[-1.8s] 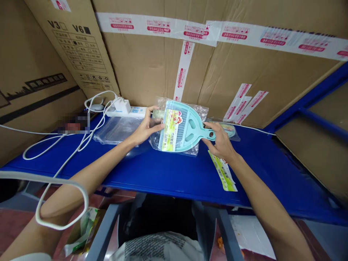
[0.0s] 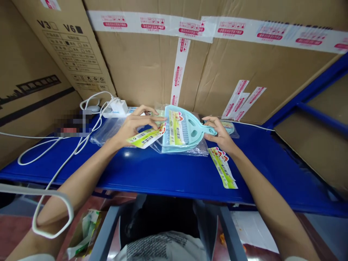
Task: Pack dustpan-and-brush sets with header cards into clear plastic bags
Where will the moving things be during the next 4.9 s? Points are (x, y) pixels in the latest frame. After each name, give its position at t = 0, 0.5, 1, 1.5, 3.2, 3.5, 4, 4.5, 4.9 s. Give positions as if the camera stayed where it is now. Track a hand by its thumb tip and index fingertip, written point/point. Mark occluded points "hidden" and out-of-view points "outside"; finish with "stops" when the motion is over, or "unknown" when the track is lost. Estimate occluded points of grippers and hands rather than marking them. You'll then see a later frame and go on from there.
light blue dustpan: (184, 130) (187, 138) (184, 136) (185, 138) (176, 160) stops
light blue hand brush: (190, 130) (191, 136) (190, 134) (189, 135) (179, 157) stops
light blue dustpan: (179, 144) (180, 152) (180, 148) (180, 150) hidden hidden hidden hidden hidden
clear plastic bag: (182, 130) (184, 139) (181, 137) (181, 141) (174, 161) stops
yellow-green header card: (176, 128) (175, 136) (174, 132) (172, 133) (161, 122) (164, 125) (150, 115) (163, 111) (176, 131)
yellow-green header card: (147, 136) (147, 150) (146, 142) (146, 140) (155, 126) (165, 127) (152, 113) (174, 130) (186, 136)
left hand: (161, 135)/(158, 131) (166, 144)/(161, 142) (165, 140)/(162, 136) (161, 135)/(157, 127) (152, 122)/(154, 121) (158, 129)/(158, 123) (143, 117)/(147, 109) (168, 130)/(162, 122) (169, 141)/(165, 143)
right hand: (201, 135)/(203, 120) (200, 139)/(199, 124) (201, 138)/(199, 125) (201, 139)/(199, 127) unknown

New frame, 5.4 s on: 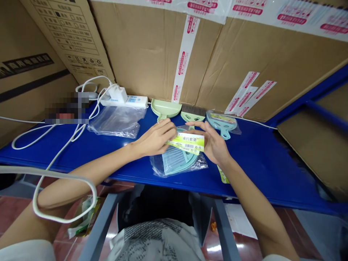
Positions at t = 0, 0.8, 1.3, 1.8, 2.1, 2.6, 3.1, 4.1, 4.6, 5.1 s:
yellow-green header card: (186, 141) (178, 138) (223, 159) (225, 157) (224, 157) (225, 158) (232, 159) (181, 124) (182, 128) (184, 126)
yellow-green header card: (185, 146) (177, 140) (223, 162) (225, 159) (224, 159) (226, 160) (231, 161) (182, 126) (182, 130) (184, 128)
yellow-green header card: (223, 175) (223, 175) (223, 175) (223, 175) (223, 175) (229, 167) (233, 164) (177, 122) (181, 126) (184, 124)
left hand: (166, 138)/(172, 141) (178, 144)/(185, 134) (167, 122)/(167, 116) (164, 125)/(169, 119) (165, 125)/(170, 121) (165, 126)/(171, 123) (166, 125)/(171, 123) (176, 127)/(172, 123) (177, 127)/(175, 127) (175, 124)/(174, 125)
right hand: (199, 124)/(188, 125) (185, 143)/(183, 140) (225, 159)/(231, 160) (223, 159)/(226, 149) (219, 155)/(217, 142) (220, 153)/(221, 139) (234, 167)/(233, 155) (190, 133)/(188, 121) (187, 136)/(183, 124) (189, 130)/(190, 124)

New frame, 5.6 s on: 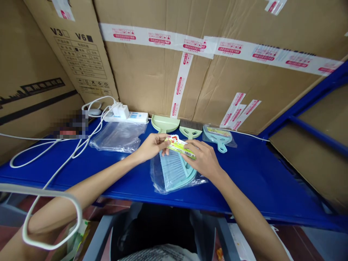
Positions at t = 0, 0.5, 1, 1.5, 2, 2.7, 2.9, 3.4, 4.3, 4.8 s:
light blue dustpan: (177, 169) (177, 169) (177, 169) (177, 169) (177, 169) (177, 169) (179, 163) (187, 135) (184, 148) (153, 114)
light blue hand brush: (181, 166) (181, 166) (181, 166) (181, 166) (181, 166) (181, 166) (182, 161) (191, 135) (189, 148) (156, 114)
clear plastic bag: (176, 170) (176, 170) (176, 170) (176, 170) (176, 170) (176, 170) (177, 164) (185, 134) (187, 148) (211, 143)
yellow-green header card: (180, 147) (179, 149) (177, 148) (206, 144) (221, 169) (228, 177) stops
yellow-green header card: (180, 149) (178, 150) (176, 149) (208, 145) (222, 169) hidden hidden hidden hidden hidden
yellow-green header card: (180, 149) (178, 151) (177, 150) (208, 146) (222, 169) hidden hidden hidden hidden hidden
left hand: (175, 142)/(176, 141) (170, 150)/(179, 139) (171, 150)/(176, 142) (172, 142)/(173, 123) (167, 140)/(173, 129) (163, 135)/(168, 132) (162, 134)/(166, 131) (169, 133)/(165, 131) (170, 145)/(169, 140) (141, 114)/(143, 112)
right hand: (183, 151)/(183, 148) (183, 153)/(181, 150) (183, 152)/(180, 150) (209, 150)/(208, 149) (220, 171)/(222, 169) (198, 149)/(202, 152) (199, 149)/(203, 153) (212, 132)/(214, 139) (202, 137)/(200, 143) (214, 132)/(215, 137)

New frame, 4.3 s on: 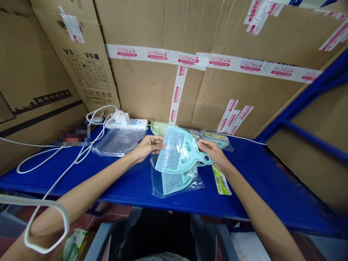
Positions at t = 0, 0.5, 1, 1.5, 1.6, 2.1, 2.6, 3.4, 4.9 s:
light blue dustpan: (178, 152) (151, 121) (151, 124) (167, 155) (173, 163) (165, 179) stops
light blue hand brush: (182, 152) (154, 121) (154, 123) (169, 157) (175, 165) (171, 177) (171, 177) (171, 177) hidden
light blue dustpan: (179, 180) (179, 180) (179, 180) (208, 140) (212, 134) (187, 145) (182, 149) (163, 129) (167, 169)
light blue hand brush: (183, 178) (183, 178) (183, 178) (210, 141) (214, 135) (191, 147) (185, 150) (167, 130) (168, 169)
clear plastic bag: (179, 151) (201, 147) (174, 174) (206, 141) (214, 133) (189, 144) (180, 148) (208, 129) (184, 141)
clear plastic bag: (177, 181) (177, 181) (177, 181) (207, 141) (212, 135) (187, 147) (179, 150) (206, 134) (182, 144)
left hand: (168, 150)/(167, 145) (141, 122)/(142, 119) (140, 124)/(140, 122) (161, 144)/(161, 142) (166, 153)/(166, 150) (164, 141)/(165, 137) (169, 146)/(165, 149) (151, 128)/(149, 131) (163, 138)/(164, 133)
right hand: (197, 142)/(196, 148) (208, 137)/(210, 142) (185, 159)/(185, 153) unknown

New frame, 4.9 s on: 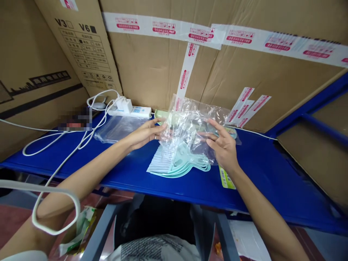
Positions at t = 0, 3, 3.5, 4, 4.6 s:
light blue dustpan: (174, 159) (174, 159) (174, 159) (174, 159) (171, 152)
clear plastic bag: (195, 130) (121, 131) (124, 130) (122, 129) (116, 128)
clear plastic bag: (194, 133) (121, 132) (124, 132) (122, 130) (116, 129)
right hand: (205, 139)/(210, 119) (132, 133)/(134, 128) (110, 146)/(124, 128) (150, 137)/(148, 137) (184, 166)/(184, 162)

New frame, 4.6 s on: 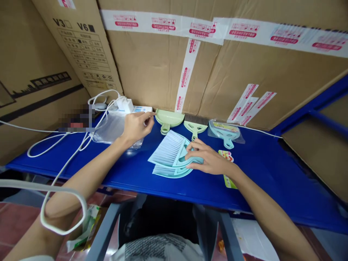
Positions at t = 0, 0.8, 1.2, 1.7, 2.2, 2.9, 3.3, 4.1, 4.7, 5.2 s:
light blue dustpan: (174, 170) (174, 170) (174, 170) (177, 160) (190, 119) (164, 117) (168, 115) stops
light blue hand brush: (173, 171) (173, 171) (173, 171) (180, 162) (194, 121) (166, 104) (201, 118) (196, 123) stops
light blue dustpan: (173, 152) (175, 122) (157, 108) (167, 117) (168, 115) (165, 119) stops
light blue hand brush: (178, 152) (194, 130) (181, 159) (182, 156) (194, 116) (167, 99) (202, 114) (197, 119) stops
left hand: (152, 117)/(156, 115) (173, 132)/(174, 129) (146, 103)/(148, 111) (161, 112)/(159, 115) (168, 126)/(168, 121) (169, 131)/(161, 112) (168, 129)/(167, 127) (167, 133)/(167, 127) (165, 133)/(164, 128) (167, 133)/(165, 122)
right hand: (187, 166)/(186, 162) (194, 147)/(196, 147) (188, 177)/(185, 169) (187, 175)/(186, 169) (193, 125)/(198, 133) (162, 109)/(166, 109) (194, 120)/(198, 119) (189, 135)/(189, 127) (188, 135)/(186, 132) (191, 137)/(189, 132)

